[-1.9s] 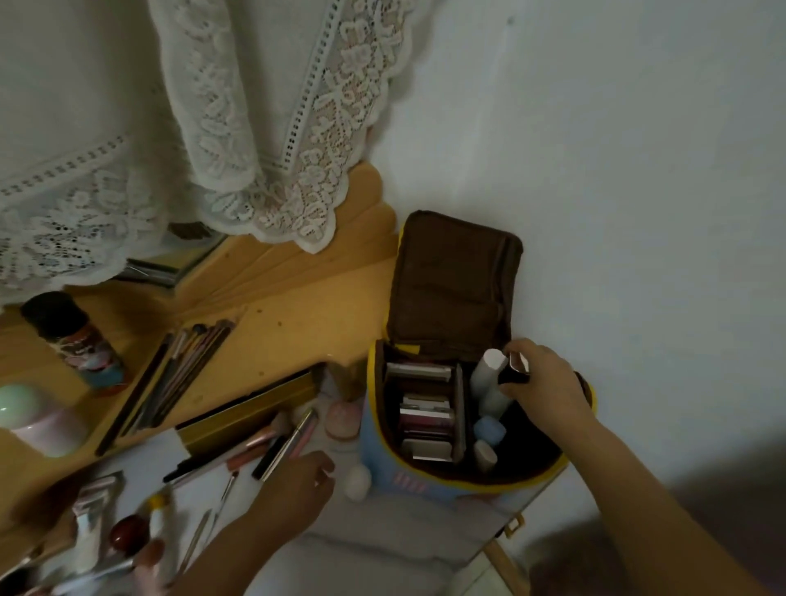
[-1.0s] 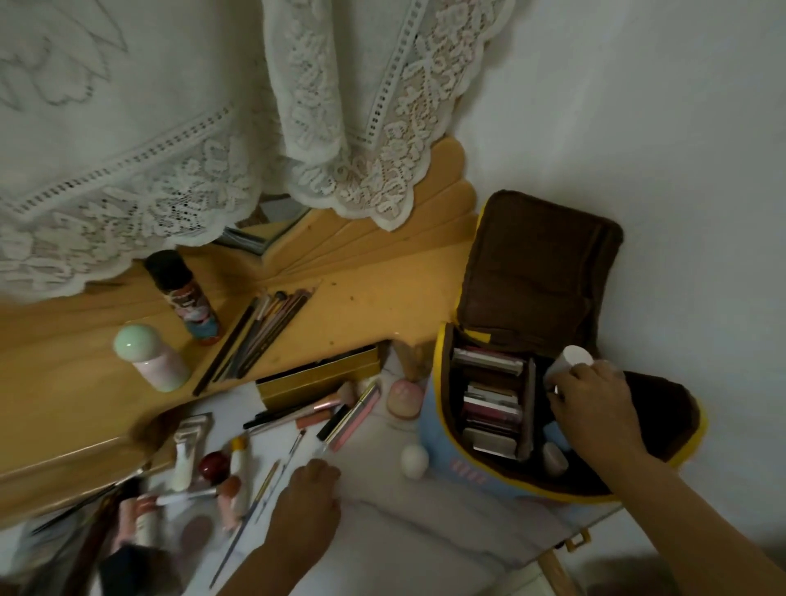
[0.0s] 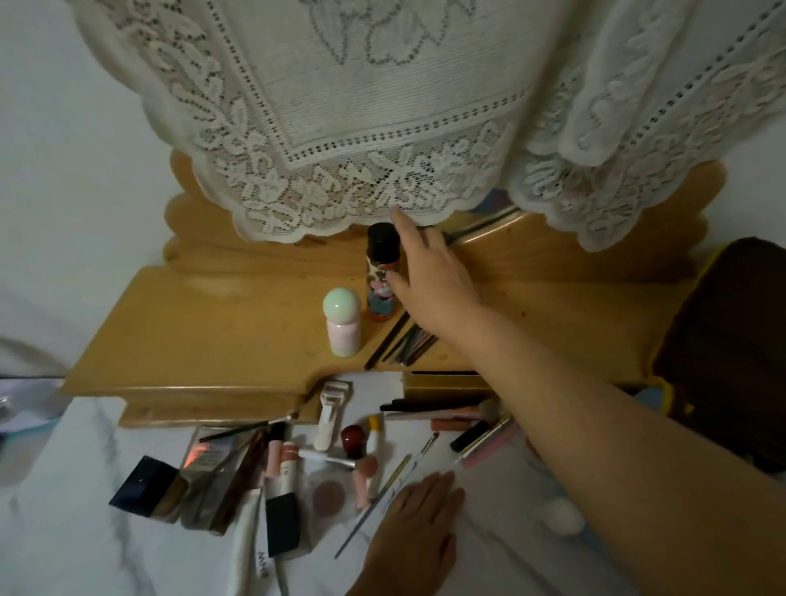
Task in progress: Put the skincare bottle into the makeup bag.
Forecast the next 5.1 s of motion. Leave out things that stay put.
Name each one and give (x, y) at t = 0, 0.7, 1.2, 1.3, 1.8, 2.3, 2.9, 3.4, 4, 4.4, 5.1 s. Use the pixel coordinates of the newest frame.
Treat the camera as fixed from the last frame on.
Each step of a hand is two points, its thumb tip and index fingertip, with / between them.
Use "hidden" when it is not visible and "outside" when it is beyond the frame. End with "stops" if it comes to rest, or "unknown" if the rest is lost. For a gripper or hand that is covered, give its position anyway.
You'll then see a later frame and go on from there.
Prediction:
colorful spray can with black cap: (382, 270) (563, 309) outside outside outside outside outside outside stops
small white bottle with round cap: (561, 516) (561, 516) (561, 516) (561, 516) (561, 516) (561, 516) (561, 516) (561, 517) (561, 517) outside outside
blue makeup bag with brown lining: (725, 418) (725, 418) (725, 418) (725, 418) outside (782, 522) (738, 491) stops
left hand: (461, 560)/(466, 525) (452, 546)/(458, 512) (544, 479)/(551, 455) (635, 469)/(644, 448) (664, 443)/(670, 415) (659, 437)/(656, 380) (641, 454)/(625, 443) (452, 486)/(455, 477) (508, 474)/(525, 477) (670, 531)/(676, 544) outside
right hand: (385, 266)/(391, 199) (570, 279)/(597, 234) outside outside outside outside outside (564, 553)/(546, 517) (573, 526)/(571, 483) outside outside

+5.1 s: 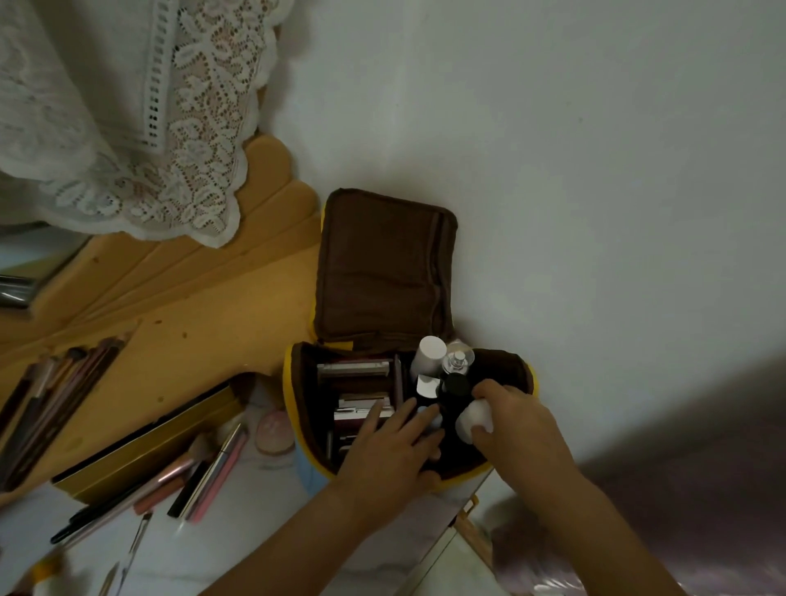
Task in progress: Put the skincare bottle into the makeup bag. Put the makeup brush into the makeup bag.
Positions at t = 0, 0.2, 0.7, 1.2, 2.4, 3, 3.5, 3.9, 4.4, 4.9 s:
small white bottle with round cap: (474, 420) (454, 438) (453, 447) (451, 458) hidden hidden hidden hidden hidden hidden
bunch of thin makeup brushes: (52, 406) (52, 406) (52, 406) (52, 406) (63, 403) (97, 368) (151, 367) (194, 382) (239, 368) (332, 326)
left hand: (432, 477)/(426, 465) (443, 467)/(449, 423) (424, 473)/(431, 433) (357, 491)/(365, 477) outside outside/(14, 428) outside/(11, 418) (38, 457)/(25, 435) (159, 359)/(174, 377) (326, 323)/(348, 335)
right hand: (472, 413)/(469, 383) (451, 429)/(449, 416) (450, 428)/(446, 431) (445, 414)/(440, 410) outside/(28, 371) (101, 379)/(120, 329) (83, 409)/(94, 373) (111, 423)/(126, 381) (211, 418)/(205, 368) (367, 360)/(374, 311)

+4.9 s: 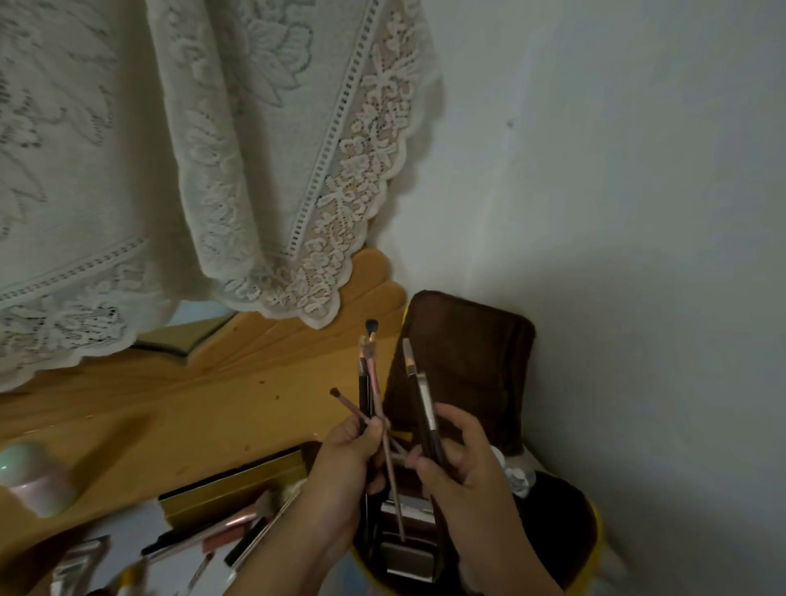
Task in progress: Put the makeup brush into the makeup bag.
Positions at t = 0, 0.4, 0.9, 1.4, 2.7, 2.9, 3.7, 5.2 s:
bunch of thin makeup brushes: (391, 415) (412, 378) (413, 366) (435, 366) (485, 352) (496, 359) (487, 342) (516, 344)
blue makeup bag with brown lining: (473, 467) (473, 467) (473, 467) (473, 467) (473, 467) (473, 467) (473, 467) (450, 426)
left hand: (380, 414)/(396, 429) (406, 389)/(426, 389) (427, 375)/(434, 391) (437, 380)/(445, 395) (481, 380)/(495, 388) (486, 388)/(499, 392) (472, 368)/(488, 373) (497, 356)/(502, 355)
right hand: (409, 456)/(421, 412) (411, 441)/(411, 424) (504, 399)/(491, 395) (549, 387)/(570, 350) (514, 334)/(506, 339) (519, 328)/(511, 335) (518, 346)/(520, 350) (583, 370)/(592, 372)

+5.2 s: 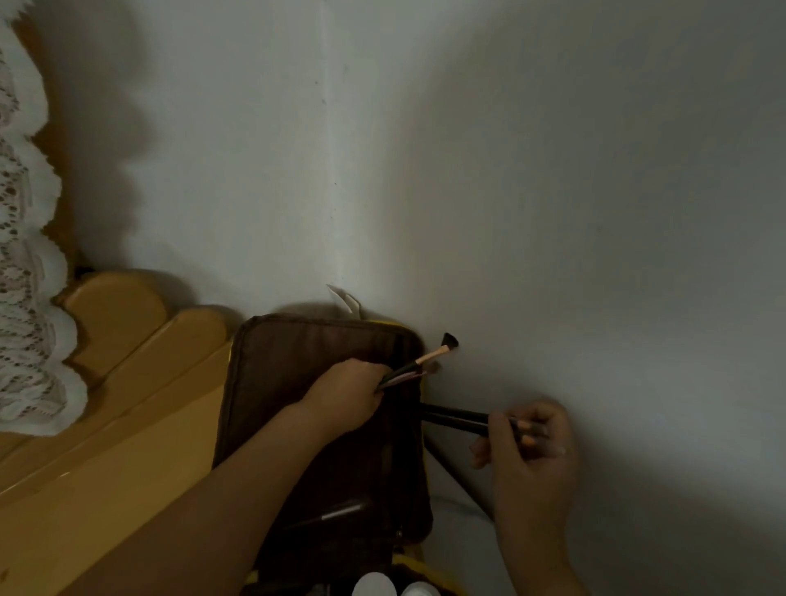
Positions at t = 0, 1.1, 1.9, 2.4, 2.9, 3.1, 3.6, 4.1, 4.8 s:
bunch of thin makeup brushes: (403, 371) (346, 341) (345, 347) (434, 362) (496, 435) (515, 446) (450, 457) (410, 460) (426, 492)
blue makeup bag with brown lining: (338, 492) (316, 485) (317, 492) (320, 525) (318, 542) stops
left hand: (384, 383)/(393, 376) (350, 375)/(354, 376) (348, 379)/(351, 383) (362, 388)/(363, 386) (336, 370)/(342, 376) (337, 371)/(341, 375) (360, 457)/(392, 410) (364, 432)/(379, 427) (364, 429)/(376, 425)
right hand: (496, 410)/(509, 423) (388, 351)/(379, 359) (378, 355)/(370, 335) (446, 330)/(435, 344) (518, 400)/(515, 405) (543, 410)/(539, 411) (467, 431)/(468, 440) (413, 430)/(405, 445) (421, 457)/(409, 489)

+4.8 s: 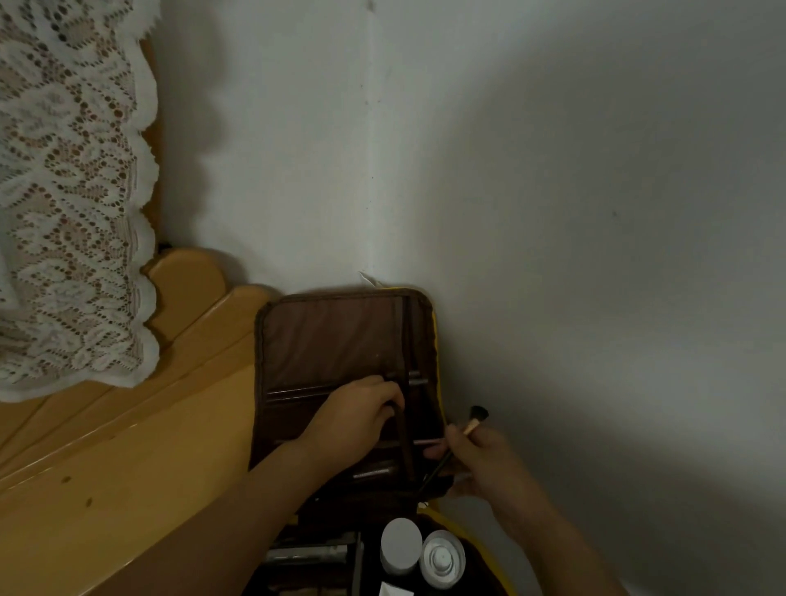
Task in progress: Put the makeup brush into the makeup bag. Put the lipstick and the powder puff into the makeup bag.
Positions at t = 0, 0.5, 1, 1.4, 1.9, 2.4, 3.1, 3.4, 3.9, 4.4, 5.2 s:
bunch of thin makeup brushes: (450, 455) (507, 419) (402, 459) (404, 459) (402, 455) (397, 463) (338, 467) stops
blue makeup bag with brown lining: (354, 498) (353, 496) (353, 498) (356, 498) (354, 494) (356, 497) (355, 497) (357, 494) (359, 500) (364, 536) (355, 571)
left hand: (394, 399)/(404, 397) (394, 398)/(405, 398) (391, 396)/(404, 394) (393, 396)/(404, 395) (393, 396)/(405, 392) (393, 395)/(405, 393) (302, 410)/(289, 385) (296, 434)/(265, 379) (293, 430)/(258, 380) (117, 559)/(124, 546) outside
right hand: (446, 425)/(434, 451) (515, 399)/(545, 393) (446, 444)/(432, 420) (433, 465)/(420, 431) (425, 475)/(421, 442) (443, 456)/(435, 447) (407, 460)/(392, 433) (432, 420)/(431, 383) (435, 406)/(420, 377) (396, 512)/(386, 463) outside

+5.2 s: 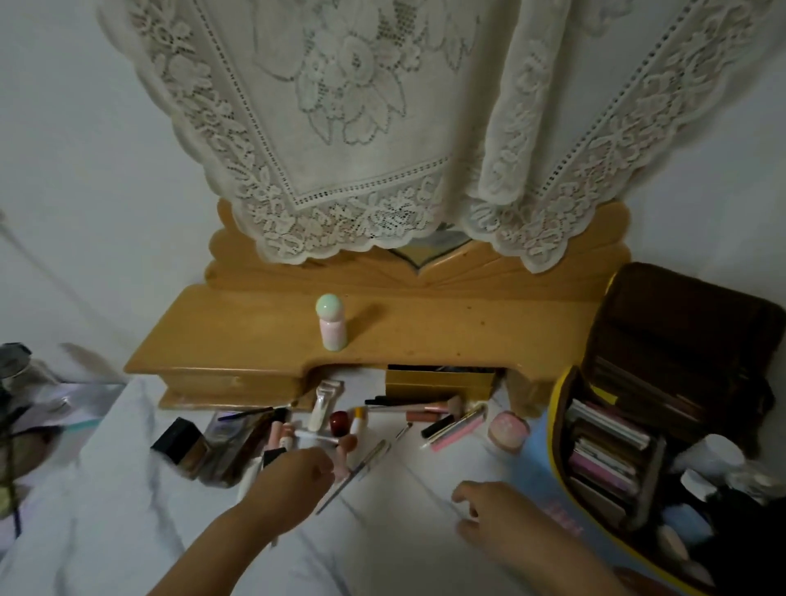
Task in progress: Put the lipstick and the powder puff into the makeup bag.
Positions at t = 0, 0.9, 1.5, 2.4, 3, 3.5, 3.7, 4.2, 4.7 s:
silver and black lipstick tubes: (447, 428) (456, 426) (472, 418) (600, 441) (780, 495) hidden hidden hidden hidden
orange and black lipstick: (422, 417) (422, 417) (423, 419) (533, 424) (668, 459) (677, 467) (670, 459) (697, 467) hidden
left hand: (328, 464)/(334, 469) (399, 409)/(406, 408) (409, 419)/(425, 419) (545, 411)/(561, 423) (674, 458)/(692, 471) (683, 472)/(709, 484) (672, 462)/(696, 471) (689, 469)/(730, 465) (637, 428)/(656, 433)
right hand: (449, 515)/(445, 486) (432, 440)/(437, 419) (462, 426)/(478, 408) (582, 447)/(583, 438) outside (698, 517)/(708, 491) (696, 530)/(706, 510) (719, 451)/(713, 436) (668, 468)/(668, 447)

